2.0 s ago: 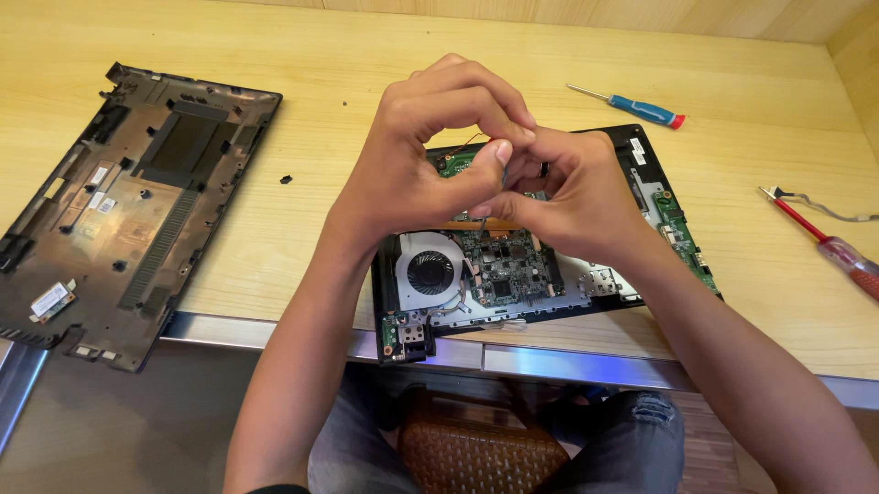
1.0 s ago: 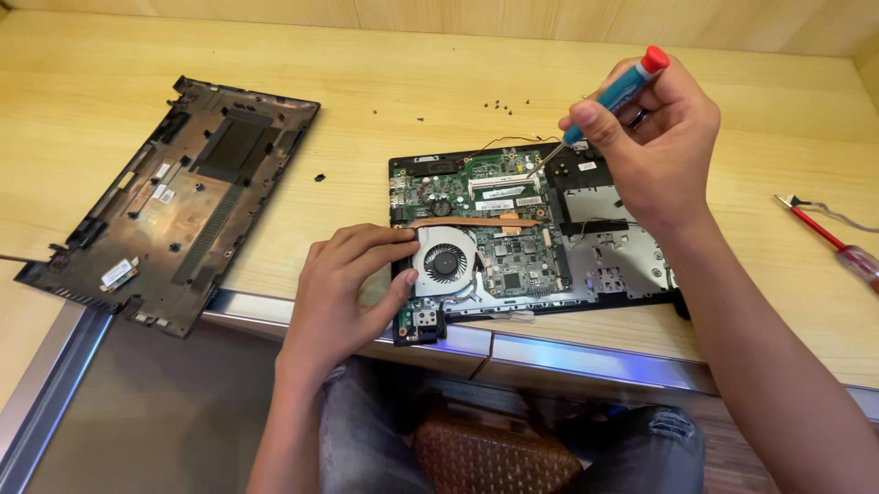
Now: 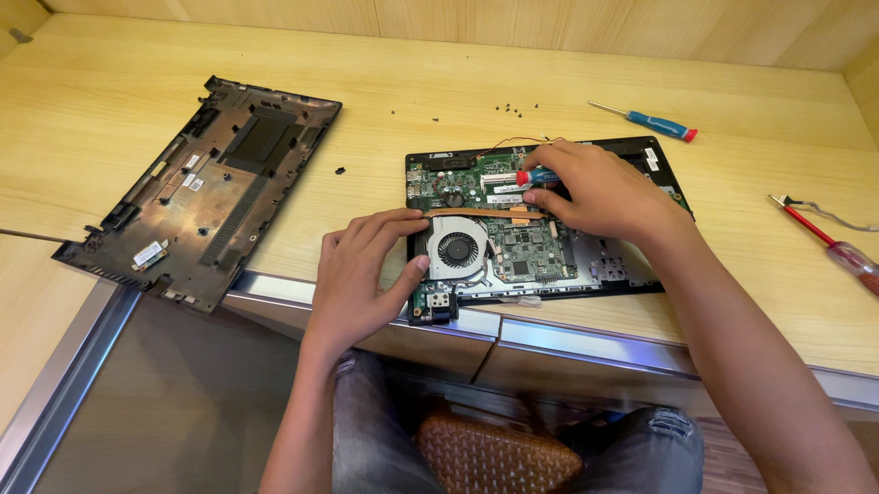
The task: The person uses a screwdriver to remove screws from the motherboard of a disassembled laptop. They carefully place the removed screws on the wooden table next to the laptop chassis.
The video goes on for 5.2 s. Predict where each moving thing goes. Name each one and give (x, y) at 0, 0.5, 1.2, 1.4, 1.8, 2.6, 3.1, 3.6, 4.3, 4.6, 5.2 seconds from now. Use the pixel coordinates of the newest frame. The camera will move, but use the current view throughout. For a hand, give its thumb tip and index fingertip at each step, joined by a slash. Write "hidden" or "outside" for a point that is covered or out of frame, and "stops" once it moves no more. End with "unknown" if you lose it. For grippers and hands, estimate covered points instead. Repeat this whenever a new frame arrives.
blue precision screwdriver with red cap: (544, 177) (545, 174) (548, 172) (548, 171) (556, 167) (706, 78) (690, 85) (635, 95) (644, 91) (648, 92) (664, 83)
left hand: (425, 262)/(429, 230) (421, 271)/(424, 231) (412, 270)/(424, 228) (416, 272)/(426, 231) (408, 273)/(419, 225) (458, 104)/(471, 102) (508, 110)/(517, 116) (557, 71)/(557, 67) (559, 77)/(553, 66) (561, 80)/(557, 74) (568, 82)/(565, 76)
right hand: (530, 194)/(530, 171) (532, 192)/(531, 169) (534, 193)/(530, 166) (534, 194)/(530, 167) (539, 183)/(529, 154) (678, 55)/(676, 45) (663, 63)/(665, 55) (618, 95)/(629, 82) (632, 89)/(644, 79) (633, 90)/(643, 82) (645, 79)/(656, 76)

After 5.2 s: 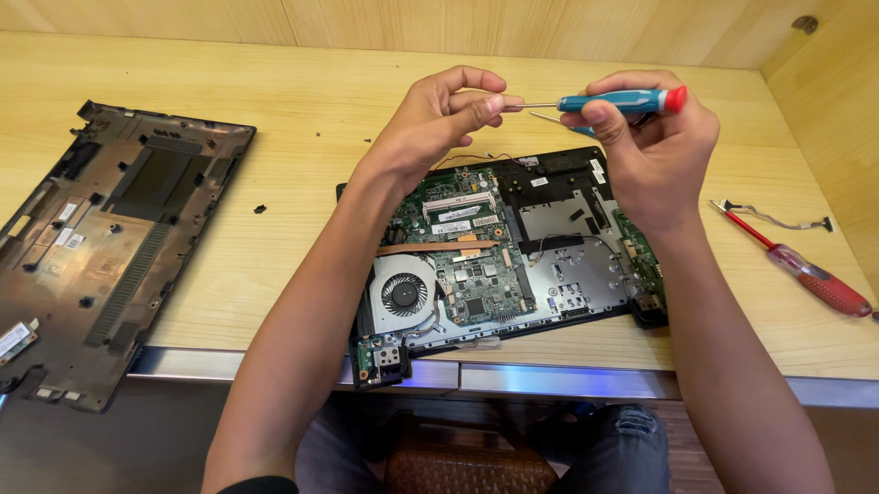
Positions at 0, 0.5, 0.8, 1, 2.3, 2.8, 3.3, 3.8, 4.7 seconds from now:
blue precision screwdriver with red cap: (607, 103) (608, 102) (614, 101) (609, 104) (599, 106) (610, 97) (576, 145) (544, 165) (540, 170)
tiny black screw: hidden hidden hidden hidden (507, 91) (508, 96) (513, 208) (496, 222) (491, 225)
left hand: (505, 101)/(501, 92) (487, 121)/(491, 122) (460, 159)/(471, 169) (470, 183)/(479, 185) (503, 82)/(507, 109) (499, 80)/(516, 107) (493, 170)/(488, 148) (495, 221)/(496, 169) (495, 222)/(499, 168)
right hand: (587, 100)/(598, 95) (605, 91)/(605, 93) (607, 87)/(609, 93) (602, 93)/(606, 95) (590, 108)/(601, 90) (607, 95)/(612, 87) (567, 129)/(568, 148) (526, 160)/(534, 168) (521, 168)/(531, 175)

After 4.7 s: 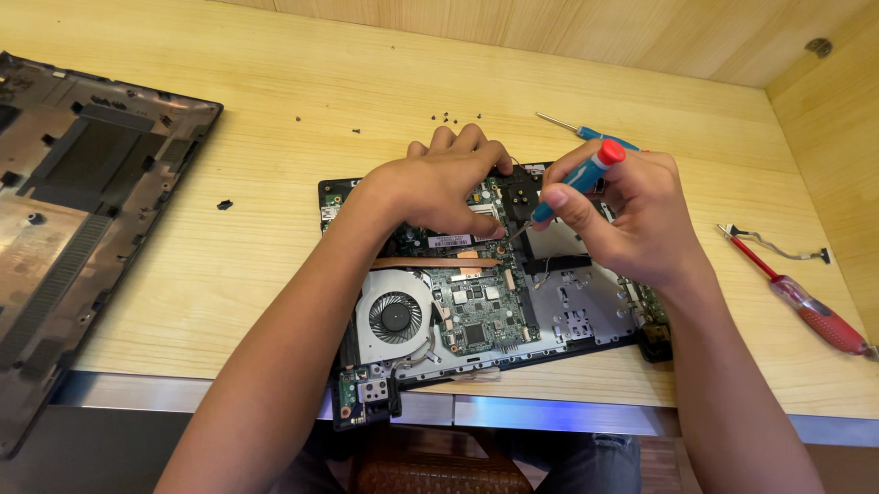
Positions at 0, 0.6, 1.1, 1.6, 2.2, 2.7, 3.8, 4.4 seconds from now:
blue precision screwdriver with red cap: (566, 189) (562, 193) (552, 190) (547, 193) (549, 196) (552, 199) (548, 200) (543, 205)
left hand: (499, 236)/(505, 175) (499, 237)/(503, 175) (493, 215)/(509, 173) (602, 170)/(615, 164) (590, 176)/(617, 179) (604, 178)/(621, 178) (602, 179)/(614, 181) (583, 181)/(604, 187)
right hand: (546, 186)/(553, 193) (541, 188)/(551, 196) (520, 198)/(548, 202) (517, 202)/(552, 196) (532, 212)/(555, 199) (529, 211)/(553, 197) (529, 221)/(555, 193) (549, 214)/(533, 185)

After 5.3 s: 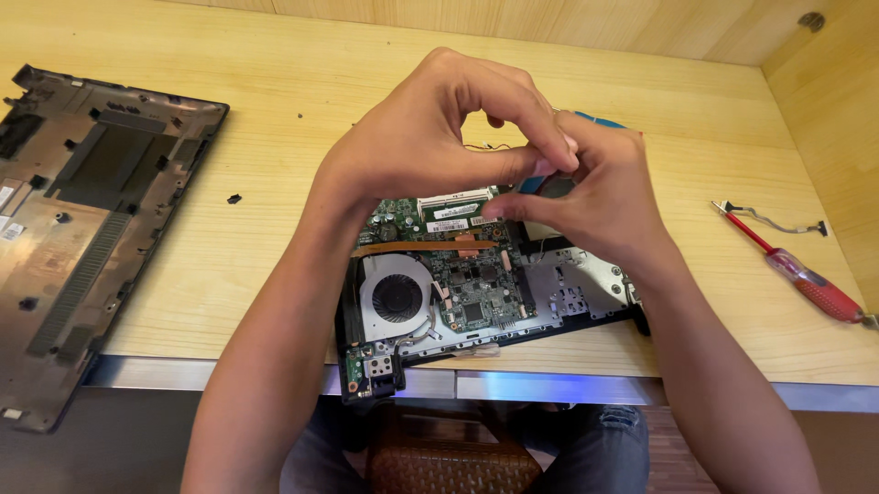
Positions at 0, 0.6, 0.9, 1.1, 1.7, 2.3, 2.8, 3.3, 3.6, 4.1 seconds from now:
blue precision screwdriver with red cap: (530, 184) (521, 183) (517, 175) (518, 176) (514, 174) (519, 174) (531, 179) (527, 177) (528, 166) (603, 107)
left hand: (554, 157)/(571, 163) (546, 151)/(565, 154) (534, 143)/(555, 146) (536, 149)/(558, 147) (525, 143)/(548, 149) (525, 145)/(554, 147) (534, 154)/(564, 160) (544, 151)/(566, 154) (536, 141)/(570, 121) (415, 101)/(426, 89)
right hand: (480, 213)/(508, 158) (524, 193)/(511, 151) (516, 198)/(518, 147) (517, 185)/(509, 171) (476, 205)/(493, 192) (478, 203)/(517, 174) (502, 205)/(525, 186) (512, 191)/(494, 177) (500, 191)/(518, 162) (579, 94)/(595, 79)

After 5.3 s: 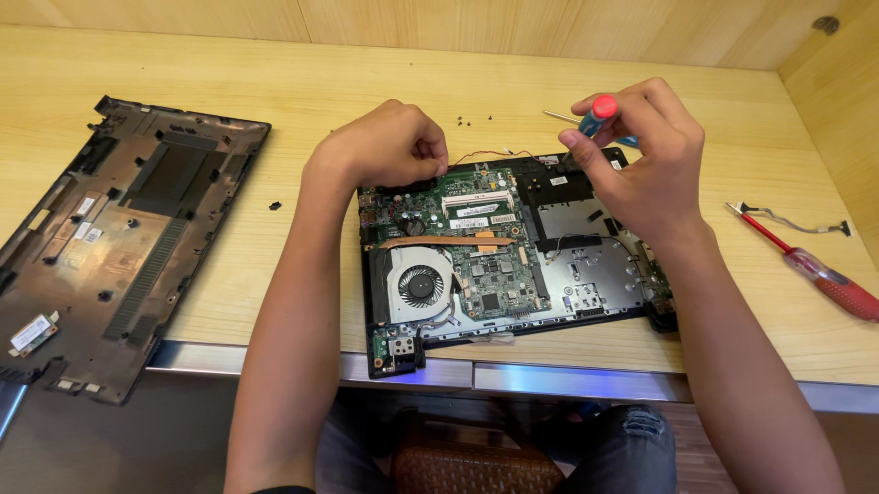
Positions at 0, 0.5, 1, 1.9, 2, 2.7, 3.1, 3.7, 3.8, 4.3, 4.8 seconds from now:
blue precision screwdriver with red cap: (589, 128) (585, 130) (587, 130) (583, 117) (580, 101) (531, 116) (530, 117) (533, 115) (531, 116) (530, 117) (516, 111)
left hand: (430, 166)/(437, 175) (487, 164)/(495, 173) (482, 161)/(486, 168) (478, 154)/(484, 162) (475, 155)/(480, 162) (475, 171)/(476, 166) (475, 168)/(477, 163) (475, 171)/(477, 164) (475, 171)/(477, 164) (475, 172)/(476, 165) (479, 145)/(484, 141)
right hand: (567, 125)/(586, 118) (561, 129)/(577, 112) (568, 127)/(583, 115) (576, 110)/(586, 106) (570, 87)/(578, 91) (528, 110)/(536, 103) (526, 112)/(534, 105) (529, 114)/(537, 105) (527, 114)/(536, 105) (524, 115)/(532, 106) (504, 117)/(518, 107)

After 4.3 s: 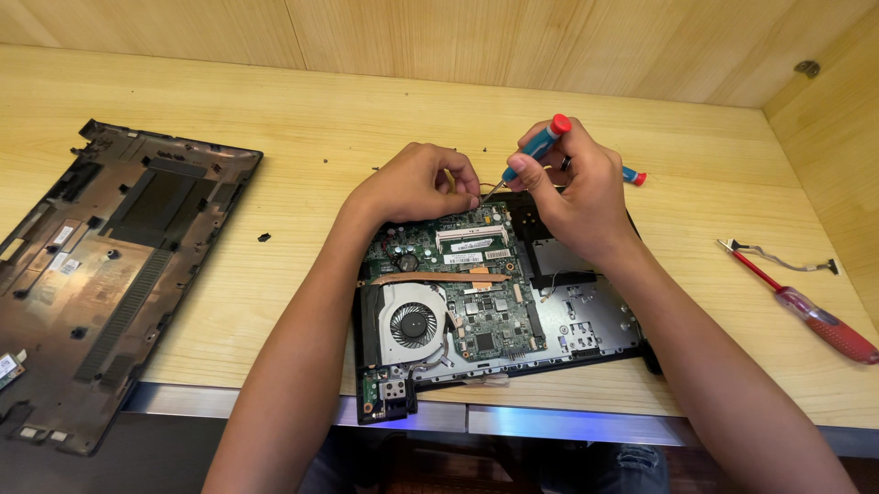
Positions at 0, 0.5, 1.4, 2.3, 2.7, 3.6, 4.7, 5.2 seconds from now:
blue precision screwdriver with red cap: (526, 158) (512, 151) (488, 155) (491, 160) (488, 157) (496, 159) (484, 154) (485, 155)
left hand: (469, 207)/(471, 199) (475, 181)/(480, 177) (508, 115)/(513, 104) (516, 118)/(521, 112) (510, 116)/(514, 110) (514, 127)/(516, 120) (496, 115)/(499, 114) (494, 115)/(504, 94)
right hand: (520, 156)/(528, 147) (500, 157)/(514, 147) (478, 158)/(473, 121) (491, 157)/(483, 146) (481, 161)/(479, 137) (473, 178)/(482, 133) (493, 159)/(476, 162) (490, 159)/(476, 156)

